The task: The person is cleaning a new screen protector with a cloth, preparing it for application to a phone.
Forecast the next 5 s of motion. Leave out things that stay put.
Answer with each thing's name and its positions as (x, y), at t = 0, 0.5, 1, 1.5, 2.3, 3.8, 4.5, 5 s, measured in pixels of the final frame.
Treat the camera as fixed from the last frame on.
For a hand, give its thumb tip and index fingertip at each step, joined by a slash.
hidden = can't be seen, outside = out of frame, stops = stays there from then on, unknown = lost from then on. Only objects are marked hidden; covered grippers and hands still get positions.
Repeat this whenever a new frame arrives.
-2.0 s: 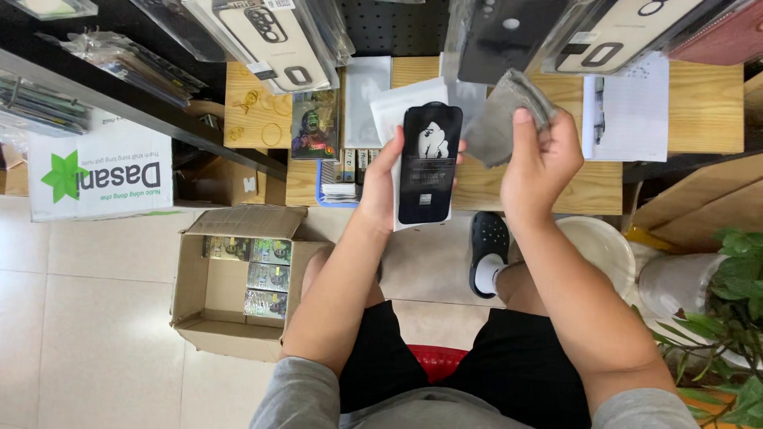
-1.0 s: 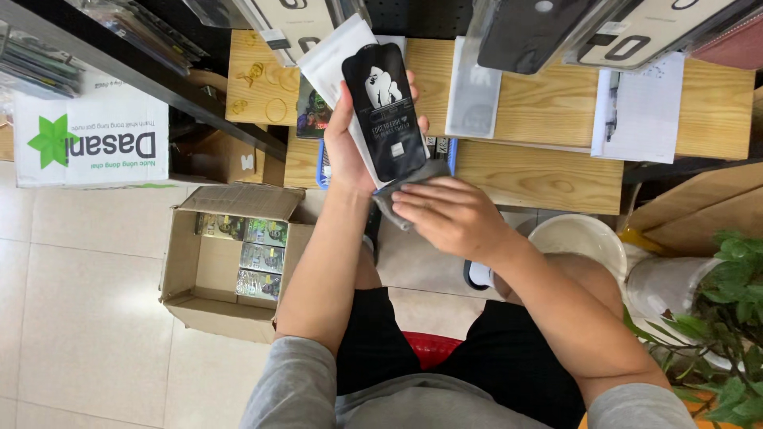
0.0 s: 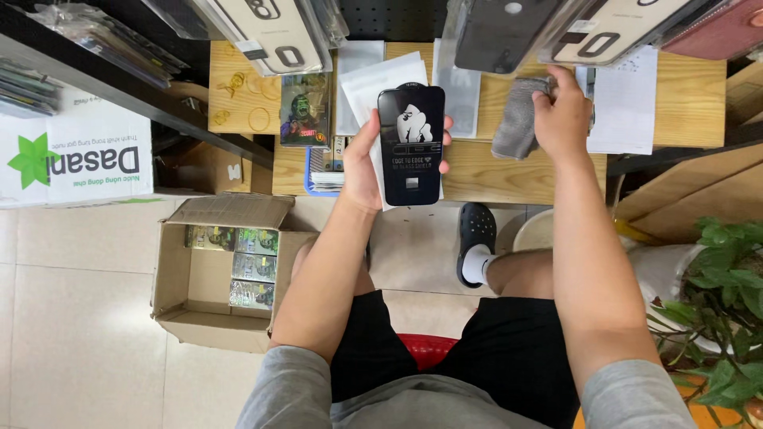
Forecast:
gray cleaning cloth: (519, 118) (533, 97) stops
black gorilla-print screen protector: (411, 144) (414, 145) (423, 153) (421, 150) (427, 152) (526, 135) (577, 127) (553, 144)
white protective sleeve: (373, 98) (374, 101) (383, 103) (383, 99) (389, 102) (434, 150) (446, 178) (451, 202)
left hand: (378, 111)/(434, 98) (379, 96)/(443, 111) (388, 100)/(450, 114) (388, 98)/(447, 113) (396, 100)/(451, 118) (441, 134)/(444, 153) (447, 175)/(435, 181) (458, 196)/(437, 200)
right hand: (538, 92)/(544, 66) (495, 111)/(491, 106) (476, 107)/(485, 124) (468, 113)/(474, 123) (479, 111)/(478, 107) (624, 86)/(551, 66) (693, 77)/(599, 52) (631, 95)/(542, 86)

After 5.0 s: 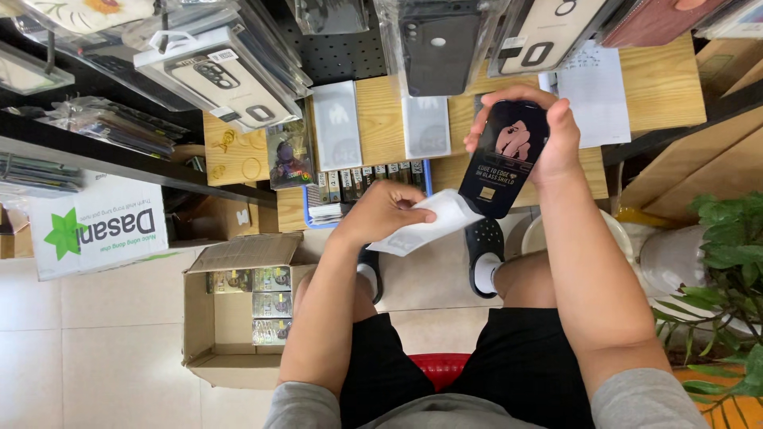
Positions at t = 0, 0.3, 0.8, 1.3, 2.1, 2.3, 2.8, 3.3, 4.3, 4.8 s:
black gorilla-print screen protector: (504, 158) (500, 146) (466, 140) (430, 138) hidden hidden hidden hidden hidden hidden
white protective sleeve: (429, 223) (438, 231) (446, 206) (424, 187) (413, 178) (414, 180) (381, 152) (399, 144) (392, 136) (381, 155)
left hand: (435, 216)/(416, 223) (443, 203)/(448, 209) (430, 172)/(441, 180) (402, 156)/(415, 161) (394, 152)/(410, 150) (396, 154)/(411, 151) (344, 145)/(348, 136) (396, 155)/(360, 152) (343, 142)/(342, 133) (354, 162)/(311, 126)
right hand: (560, 105)/(486, 106) (570, 85)/(488, 79) (513, 98)/(461, 108) (443, 148)/(434, 130) (420, 157)/(422, 140) (417, 160)/(419, 149) (407, 172)/(407, 168) (406, 151)/(442, 102) (434, 137)/(431, 134) (426, 160)/(439, 101)

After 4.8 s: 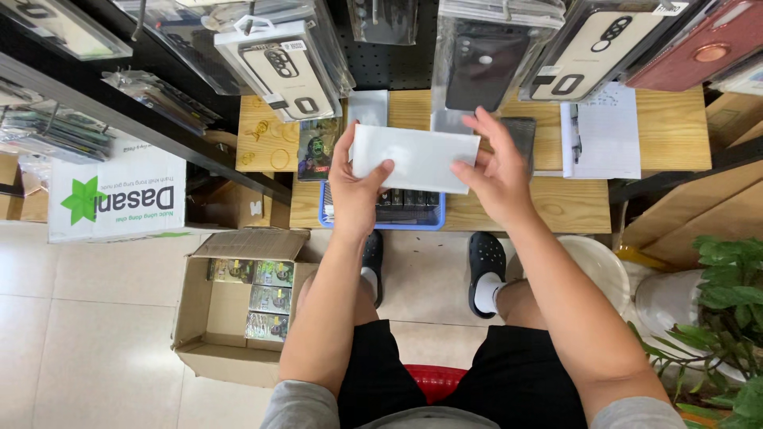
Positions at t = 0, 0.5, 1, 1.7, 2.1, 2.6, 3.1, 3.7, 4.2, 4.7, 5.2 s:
white protective sleeve: (415, 158) (426, 156) (414, 150) (447, 125) (449, 128) stops
second white protective sleeve: (368, 111) (368, 111) (368, 111) (368, 111) (368, 111) (365, 131) (374, 142) (405, 159) (400, 162) (406, 167) (405, 168)
left hand: (388, 162)/(352, 124) (422, 163)/(383, 150) (388, 152)/(372, 144) (397, 173)/(387, 161) (405, 186)/(393, 175) (372, 159)/(376, 175) (384, 176)/(388, 181) (384, 163)/(390, 161) (372, 128)/(427, 132) (385, 144)/(438, 151) (374, 147)/(437, 156)
right hand: (456, 168)/(476, 116) (430, 163)/(460, 153) (448, 153)/(446, 153) (444, 169)/(439, 150) (448, 173)/(445, 156) (450, 160)/(453, 169) (435, 179)/(438, 181) (422, 188)/(418, 192) (412, 204)/(413, 212) (412, 204)/(412, 202) (408, 216)/(409, 213)

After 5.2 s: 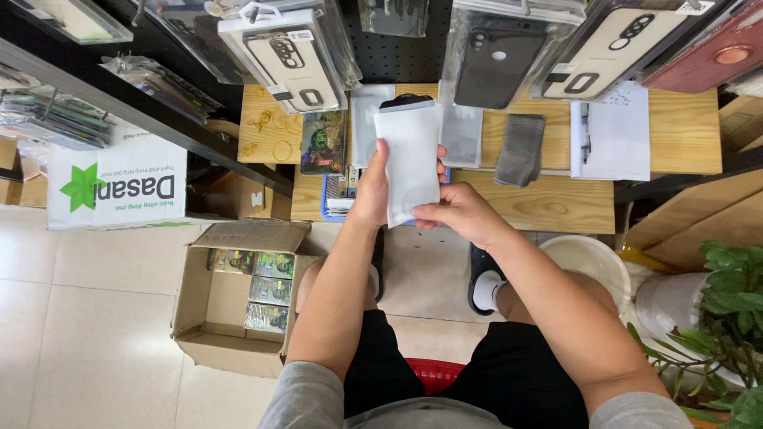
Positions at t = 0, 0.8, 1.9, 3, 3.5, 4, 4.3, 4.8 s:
second white protective sleeve: (411, 163) (444, 199) (462, 230) (452, 240) (435, 235) (438, 236) (434, 234) (445, 231)
second black gorilla-print screen protector: (407, 101) (471, 145) (536, 153) (465, 202) (437, 180) (442, 185) (440, 184) (434, 182)
left hand: (380, 140)/(444, 151) (441, 181)/(470, 190) (461, 221)/(474, 215) (455, 170)/(495, 187) (408, 157)/(443, 165) (436, 152)/(456, 158) (417, 151)/(443, 156) (416, 151)/(450, 157)
right hand: (412, 211)/(413, 209) (511, 137)/(495, 138) (608, 100)/(560, 96) (502, 136)/(465, 133) (432, 210)/(414, 163) (449, 184)/(445, 130) (441, 185)/(434, 135) (451, 179)/(454, 123)

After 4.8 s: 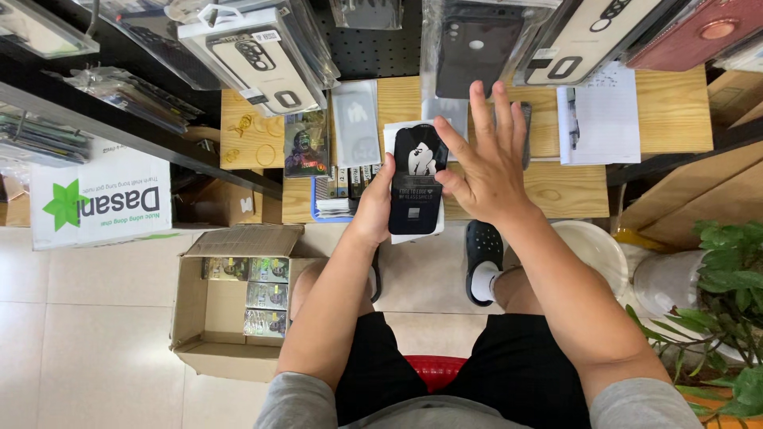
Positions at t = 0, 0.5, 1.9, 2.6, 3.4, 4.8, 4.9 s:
second white protective sleeve: (430, 231) (392, 166) (386, 153) (381, 158) (420, 236) stops
second black gorilla-print screen protector: (417, 180) (386, 161) (374, 156) (364, 157) (418, 188) stops
left hand: (397, 150)/(433, 153) (342, 137)/(405, 137) (338, 136)/(395, 137) (327, 134)/(391, 133) (401, 152)/(441, 166) (409, 152)/(441, 161) (405, 149)/(439, 155)
right hand: (434, 176)/(433, 119) (392, 232)/(371, 190) (377, 245)/(357, 206) (401, 239)/(378, 196) (445, 192)/(437, 129) (425, 187)/(417, 131) (411, 198)/(403, 145)

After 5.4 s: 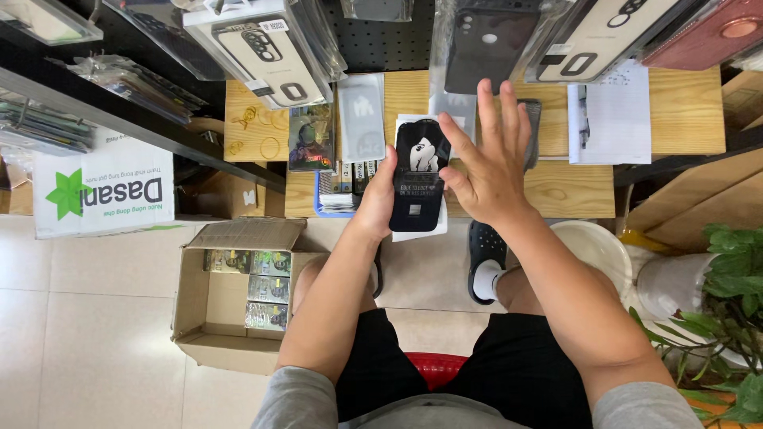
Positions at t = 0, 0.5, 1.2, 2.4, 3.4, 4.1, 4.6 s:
second white protective sleeve: (433, 229) (440, 218) (393, 144) (395, 179) (401, 193) (391, 195) (401, 206)
second black gorilla-print screen protector: (418, 176) (414, 172) (373, 145) (363, 145) (376, 152) (370, 154) (384, 154)
left hand: (397, 142)/(439, 149) (388, 129)/(431, 141) (346, 121)/(390, 110) (326, 127)/(362, 104) (336, 128)/(389, 124) (329, 132)/(384, 126) (352, 130)/(384, 124)
right hand: (438, 172)/(437, 114) (438, 175)/(439, 114) (409, 226)/(393, 173) (413, 212)/(398, 177) (392, 237)/(377, 200) (401, 229)/(389, 193) (401, 248)/(381, 208)

